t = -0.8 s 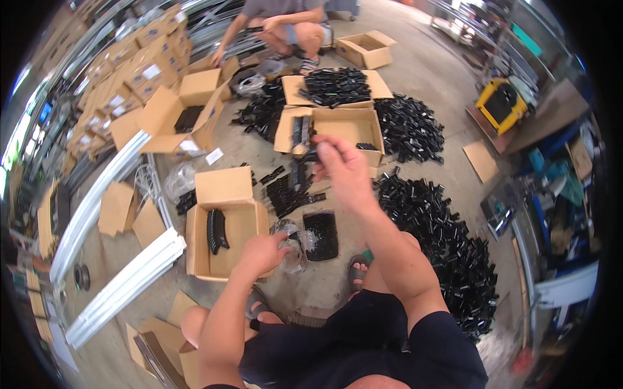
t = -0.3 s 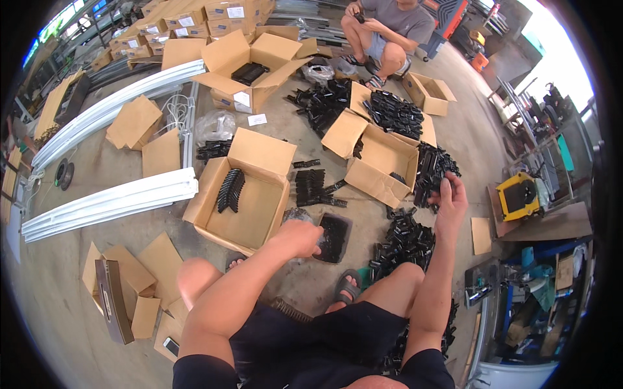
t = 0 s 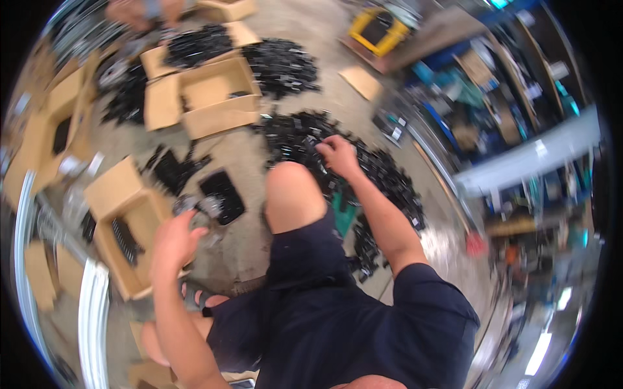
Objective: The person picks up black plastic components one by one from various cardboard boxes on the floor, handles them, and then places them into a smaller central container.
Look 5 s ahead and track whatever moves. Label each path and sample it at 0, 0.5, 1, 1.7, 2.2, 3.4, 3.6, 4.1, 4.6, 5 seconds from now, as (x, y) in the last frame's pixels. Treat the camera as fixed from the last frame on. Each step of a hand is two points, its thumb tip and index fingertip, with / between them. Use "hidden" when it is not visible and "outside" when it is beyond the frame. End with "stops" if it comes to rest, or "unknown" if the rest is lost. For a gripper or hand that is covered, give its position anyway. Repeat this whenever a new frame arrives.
left hand: (205, 230)/(195, 212) (209, 253)/(195, 227) (218, 242)/(204, 227) (219, 236)/(206, 229) (217, 233)/(204, 222) (251, 324)/(234, 317) (250, 330)/(227, 333) (212, 291)/(176, 271) (252, 284)/(246, 278) (254, 294)/(247, 285)
right hand: (322, 148)/(326, 147) (422, 196)/(427, 199) (341, 118)/(342, 112) (298, 240)/(292, 224) (299, 264)/(288, 247) (319, 263)/(312, 242) (315, 259)/(305, 234) (284, 276)/(267, 263) (269, 277)/(258, 272) (265, 279)/(261, 274)

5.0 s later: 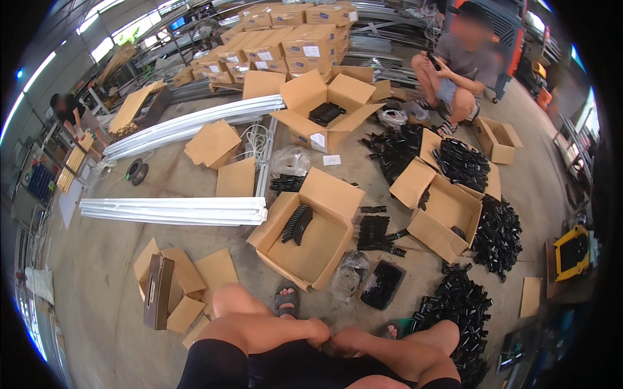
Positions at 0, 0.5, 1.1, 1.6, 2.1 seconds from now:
left hand: (319, 350)/(322, 341) (317, 351)/(318, 341) (326, 335)/(335, 321) (325, 345)/(329, 337) (329, 335)/(325, 334)
right hand: (336, 352)/(338, 348) (331, 354)/(334, 347) (332, 341)/(339, 333) (334, 342)/(335, 337) (339, 340)/(337, 333)

